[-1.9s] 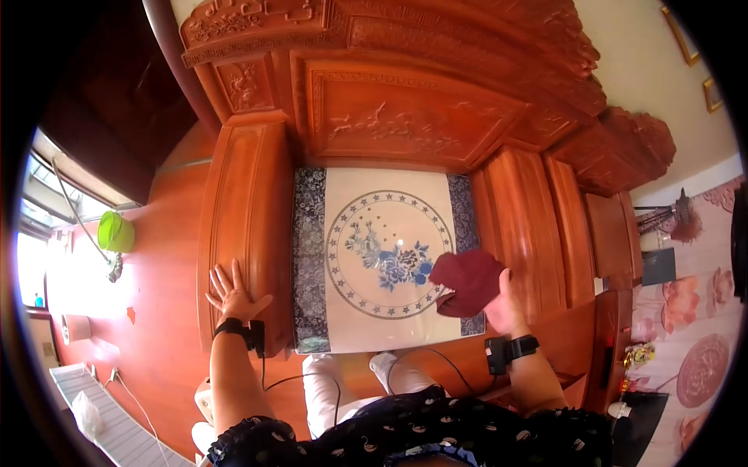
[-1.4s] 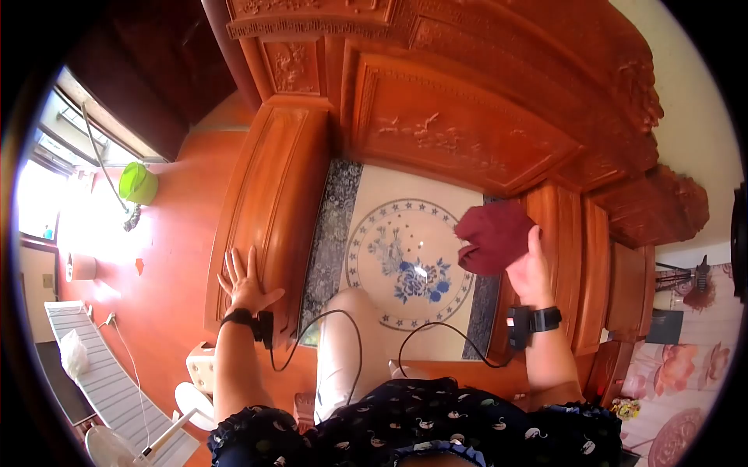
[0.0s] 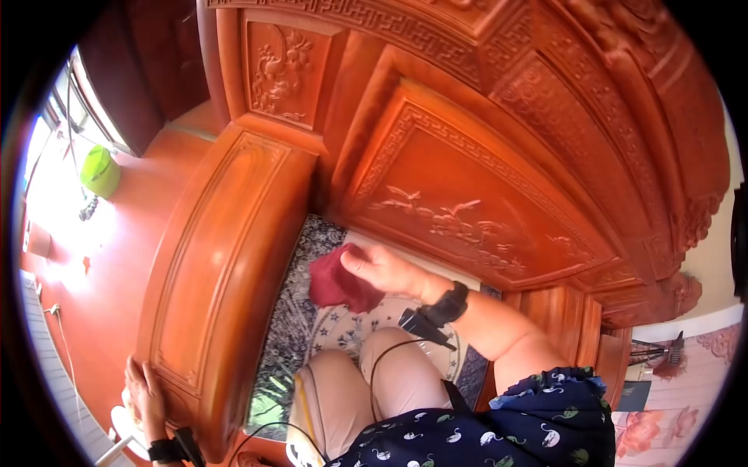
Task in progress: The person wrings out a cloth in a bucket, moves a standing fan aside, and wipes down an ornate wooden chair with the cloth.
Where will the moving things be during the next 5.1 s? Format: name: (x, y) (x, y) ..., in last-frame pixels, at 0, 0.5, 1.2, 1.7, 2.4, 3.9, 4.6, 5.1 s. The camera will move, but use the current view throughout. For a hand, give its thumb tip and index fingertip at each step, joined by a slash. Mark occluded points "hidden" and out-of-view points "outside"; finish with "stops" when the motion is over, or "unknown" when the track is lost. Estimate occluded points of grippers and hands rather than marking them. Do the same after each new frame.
dark red cloth: (341, 281) (451, 306) (492, 332) (512, 290) (537, 262) (490, 224) (453, 206) (408, 203)
left hand: (144, 367)/(128, 358) (135, 345)/(120, 340) (484, 329)/(478, 321) (524, 276)/(516, 261) (535, 283)/(535, 273) (501, 215)/(489, 204) (463, 216)/(444, 199) (428, 199)/(408, 177)
right hand: (343, 257)/(332, 268) (483, 276)/(447, 277) (526, 302)/(491, 308) (515, 300)/(499, 300) (523, 297)/(512, 304) stops

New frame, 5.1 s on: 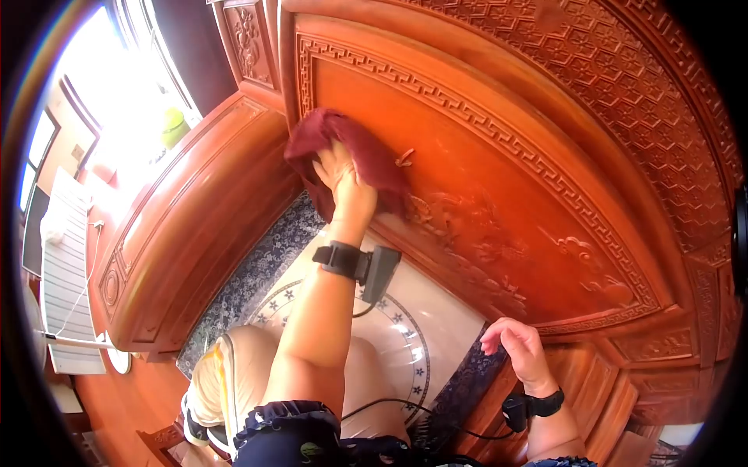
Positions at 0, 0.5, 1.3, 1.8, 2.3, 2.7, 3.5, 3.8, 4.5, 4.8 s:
dark red cloth: (347, 161) (369, 203) (335, 174) (333, 173) (343, 184) (334, 181) (339, 223) (356, 203) (342, 195) (356, 210)
left hand: (372, 159)/(354, 134) (389, 201)/(355, 187) (334, 169)/(310, 145) (332, 173)/(322, 146) (339, 186)/(337, 164) (326, 163)/(314, 143) (314, 176)/(314, 158) (334, 157)/(325, 155) (334, 174)/(331, 149) (338, 169)/(330, 153)
right hand: (501, 331)/(486, 340) (493, 339)/(479, 346) (485, 347)/(476, 351) unknown

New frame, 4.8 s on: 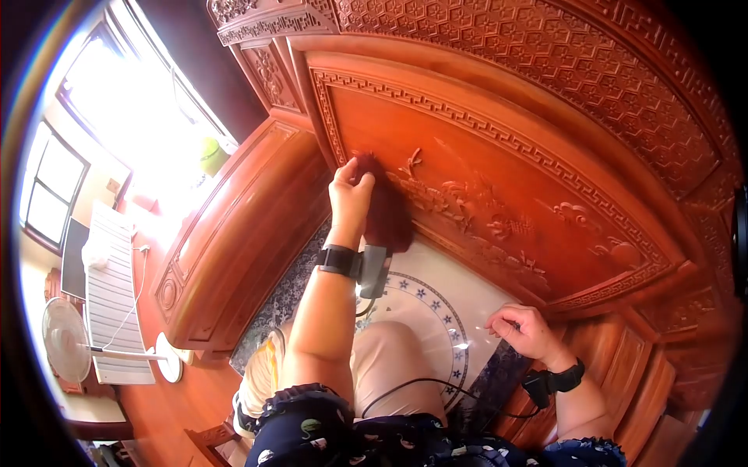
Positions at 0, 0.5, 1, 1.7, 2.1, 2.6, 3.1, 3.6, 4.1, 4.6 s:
dark red cloth: (385, 207) (381, 193) (400, 216) (391, 205) (403, 204) (414, 229) (420, 213) (427, 224) (424, 229) (429, 222)
left hand: (365, 174)/(357, 161) (369, 156)/(355, 148) (368, 155)/(363, 151) (369, 153)/(358, 150) (395, 157)/(388, 145) (399, 170)/(393, 158) (411, 156)/(404, 144) (421, 174)/(420, 167) (404, 181)/(399, 176) (414, 171)/(411, 165)
right hand: (493, 324)/(491, 327) (497, 327)/(494, 325) (496, 326)/(491, 329) (497, 323)/(491, 329) (497, 324)/(490, 329) (497, 326)/(490, 329) (494, 329)/(492, 331) (493, 332)/(491, 328) (492, 338)/(491, 332) (489, 340)/(491, 335)

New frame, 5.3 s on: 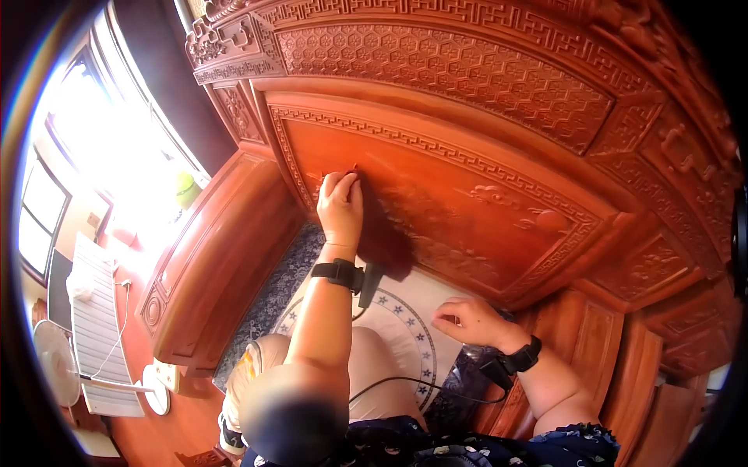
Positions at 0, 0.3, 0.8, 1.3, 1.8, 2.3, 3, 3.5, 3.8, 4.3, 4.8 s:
dark red cloth: (381, 230) (379, 222) (372, 240) (347, 222) (353, 224) (360, 228) (361, 226) (361, 227) (374, 233) (366, 224) (383, 236)
left hand: (356, 181)/(354, 176) (356, 180)/(351, 179) (347, 204)/(343, 200) (342, 182)/(346, 175) (342, 180)/(342, 173) (345, 186)/(341, 180) (345, 182)/(346, 186) (347, 182)/(337, 185) (338, 186)/(338, 195) (345, 181)/(340, 185) (353, 186)/(348, 191)

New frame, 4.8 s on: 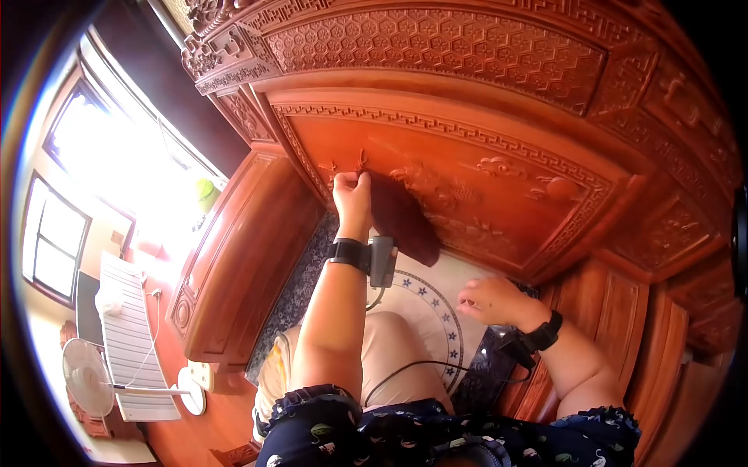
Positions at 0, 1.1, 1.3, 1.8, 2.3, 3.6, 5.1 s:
dark red cloth: (399, 218) (370, 212) (383, 214) (391, 224) (396, 228) (367, 341) (396, 228)
left hand: (364, 173)/(359, 177) (340, 176)/(336, 178) (369, 174)/(362, 168) (370, 182)/(368, 176) (384, 197)/(385, 189) (351, 330)/(353, 326) (226, 294)/(202, 268)
right hand: (462, 311)/(468, 306) (464, 312)/(469, 306) (464, 312)/(469, 307) (467, 312)/(470, 306) (466, 311)/(467, 307) (372, 316)/(375, 305) (393, 155)/(393, 156)

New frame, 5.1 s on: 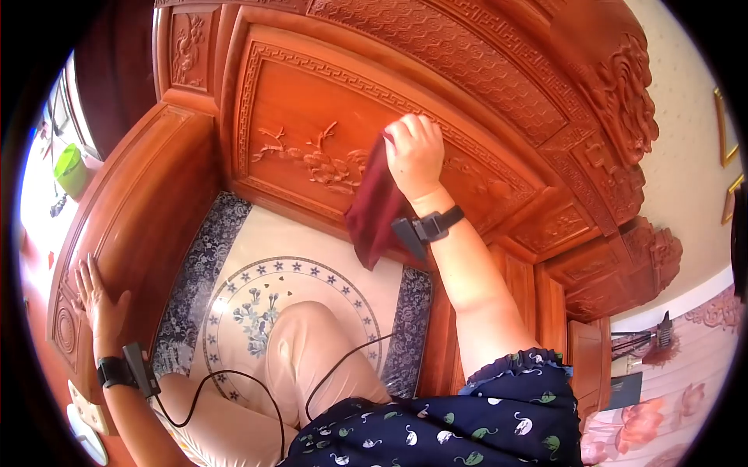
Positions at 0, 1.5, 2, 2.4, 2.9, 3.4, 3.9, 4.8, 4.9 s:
dark red cloth: (375, 204) (385, 219) (315, 211) (394, 243) (434, 217) (433, 243) (405, 257) (405, 247) (405, 250)
left hand: (113, 296)/(86, 255) (113, 298)/(87, 255) (117, 297)/(88, 255) (129, 295)/(115, 264) (145, 318)/(131, 283) (198, 323)/(186, 287) (175, 328)/(167, 296) (240, 344)/(232, 315) (240, 338)/(235, 312)
right hand: (389, 136)/(392, 136) (410, 161)/(412, 160) (306, 138)/(309, 139) (429, 201)/(419, 207) (435, 201)/(442, 192) (411, 177)/(417, 161) (427, 197)/(434, 181) (430, 211)/(435, 196) (430, 209)/(436, 191)

